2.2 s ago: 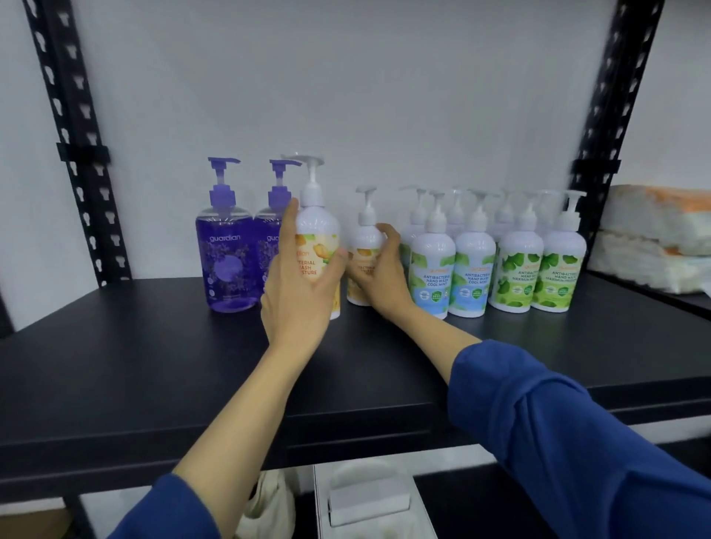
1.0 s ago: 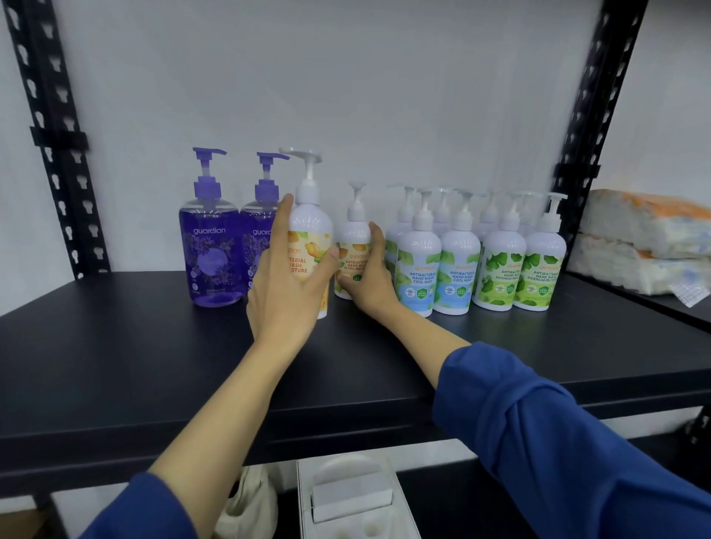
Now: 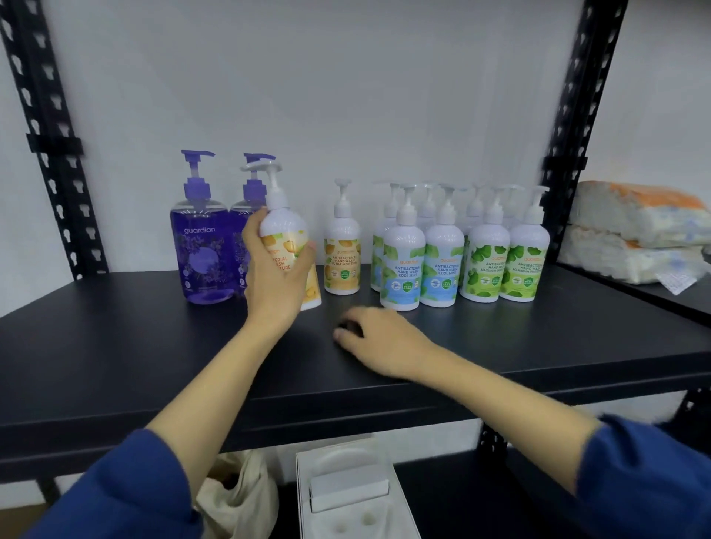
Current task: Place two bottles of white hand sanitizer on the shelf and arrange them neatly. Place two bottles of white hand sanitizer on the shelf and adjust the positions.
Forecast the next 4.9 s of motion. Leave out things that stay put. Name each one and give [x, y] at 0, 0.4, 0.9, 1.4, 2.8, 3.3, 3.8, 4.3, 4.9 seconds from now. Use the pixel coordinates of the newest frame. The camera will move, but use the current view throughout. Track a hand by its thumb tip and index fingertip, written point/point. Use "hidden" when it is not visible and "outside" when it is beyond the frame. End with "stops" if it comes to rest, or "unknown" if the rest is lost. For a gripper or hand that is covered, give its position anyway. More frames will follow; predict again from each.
white pump bottle with yellow label: [288, 247] [327, 251] [315, 254] [315, 254] [317, 251] [316, 249] [320, 258] stops
left hand: [310, 243]/[267, 208] [345, 255]/[314, 219] [334, 274]/[300, 220] [334, 270]/[296, 224] [329, 269]/[302, 222] [329, 266]/[300, 222] [305, 298]/[295, 285] [591, 431]/[576, 429] outside
right hand: [334, 328]/[341, 326] [356, 363]/[340, 346] [358, 359]/[351, 357] [358, 358]/[351, 351] [360, 358]/[350, 353] [359, 361]/[350, 360] [364, 352]/[356, 341] outside outside

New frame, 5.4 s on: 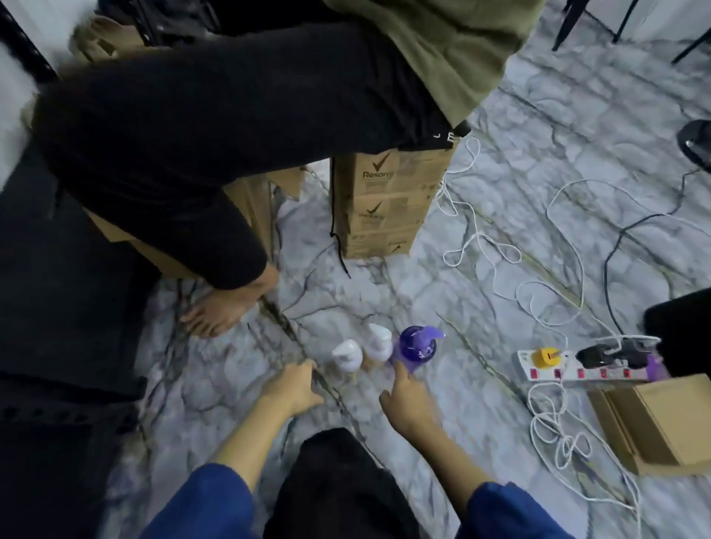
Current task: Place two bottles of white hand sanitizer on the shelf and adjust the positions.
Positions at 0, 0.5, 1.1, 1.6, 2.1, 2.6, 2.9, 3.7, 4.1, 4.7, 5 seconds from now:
white pump bottle with yellow label: [348, 357] [347, 360] [336, 365] [334, 315] [99, 218] hidden hidden hidden hidden hidden hidden
white pump bottle with yellow label: [378, 346] [375, 344] [367, 350] [381, 318] [307, 208] hidden hidden hidden hidden hidden hidden
left hand: [323, 398]/[315, 371] [353, 383]/[339, 351] [348, 388]/[337, 360] [356, 340]/[314, 283] unknown
right hand: [388, 393]/[389, 361] [370, 376]/[379, 339] [349, 368]/[371, 348] [359, 321]/[389, 292] [213, 238]/[397, 45] unknown

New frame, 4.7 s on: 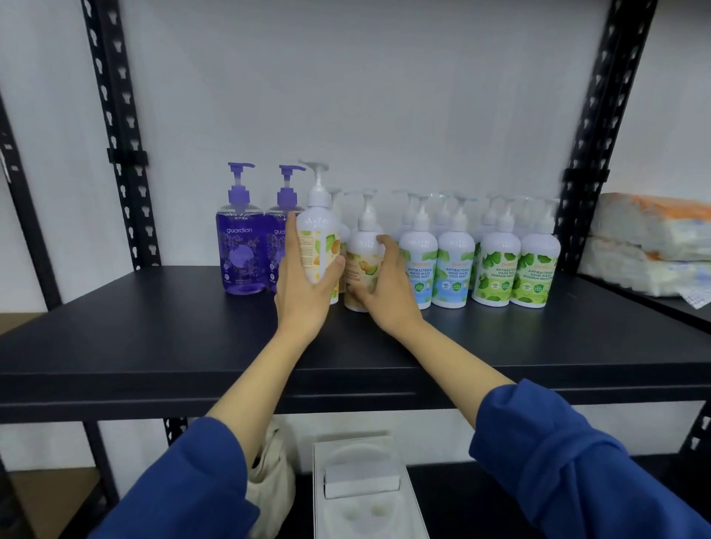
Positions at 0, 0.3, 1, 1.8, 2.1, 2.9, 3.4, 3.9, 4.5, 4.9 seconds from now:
white pump bottle with yellow label: [319, 244] [318, 243] [319, 245] [319, 246] [319, 245] [329, 262] [328, 263] [329, 263] [332, 262] [337, 261]
left hand: [343, 252]/[288, 212] [344, 253]/[287, 212] [340, 255]/[290, 214] [344, 255]/[291, 212] [342, 256]/[291, 213] [346, 275]/[311, 234] [348, 281]/[308, 236] [351, 278]/[301, 237] [356, 288]/[310, 237] [351, 289]/[315, 225]
right hand: [353, 288]/[377, 238] [342, 285]/[379, 235] [357, 287]/[378, 236] [370, 283]/[385, 237] [371, 282]/[384, 236] [386, 344]/[385, 350] stops

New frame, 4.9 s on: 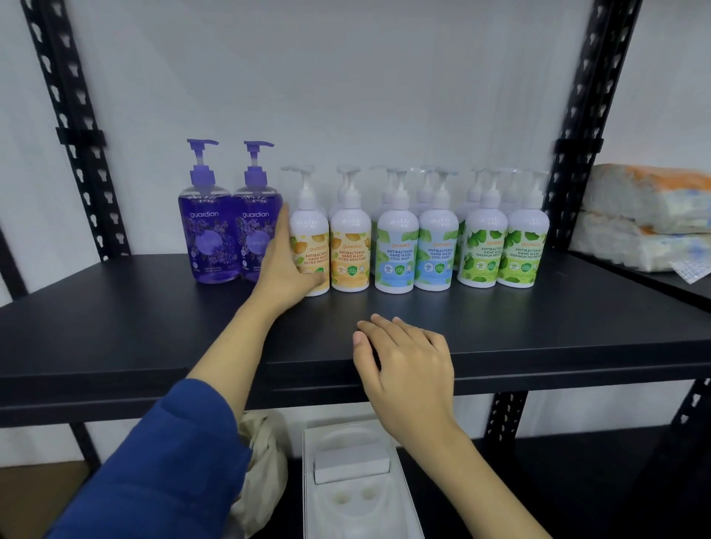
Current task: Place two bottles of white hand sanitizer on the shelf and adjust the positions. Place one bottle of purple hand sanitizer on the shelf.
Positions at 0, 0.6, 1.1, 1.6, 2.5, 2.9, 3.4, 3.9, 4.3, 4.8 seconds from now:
left hand: [326, 274]/[286, 207] [330, 278]/[296, 215] [330, 279]/[294, 211] [330, 277]/[295, 208] [314, 299]/[295, 275] [410, 322]/[402, 311] outside outside outside outside
right hand: [363, 334]/[362, 332] [364, 332]/[363, 331] [364, 332]/[363, 331] [364, 332]/[363, 331] [357, 327]/[359, 332] [480, 373]/[478, 366] outside outside unknown

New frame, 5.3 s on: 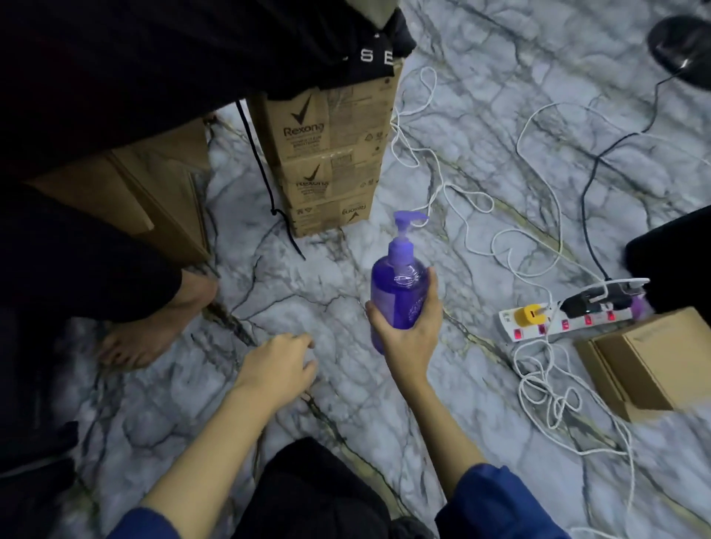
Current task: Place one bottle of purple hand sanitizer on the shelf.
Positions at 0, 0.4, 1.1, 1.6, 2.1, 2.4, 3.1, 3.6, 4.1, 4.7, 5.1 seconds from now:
purple pump bottle: [399, 293] [378, 269] hidden hidden hidden hidden hidden hidden hidden hidden hidden
left hand: [314, 351]/[313, 335] [266, 356]/[257, 324] unknown
right hand: [368, 305]/[428, 265] [318, 311]/[448, 187] unknown

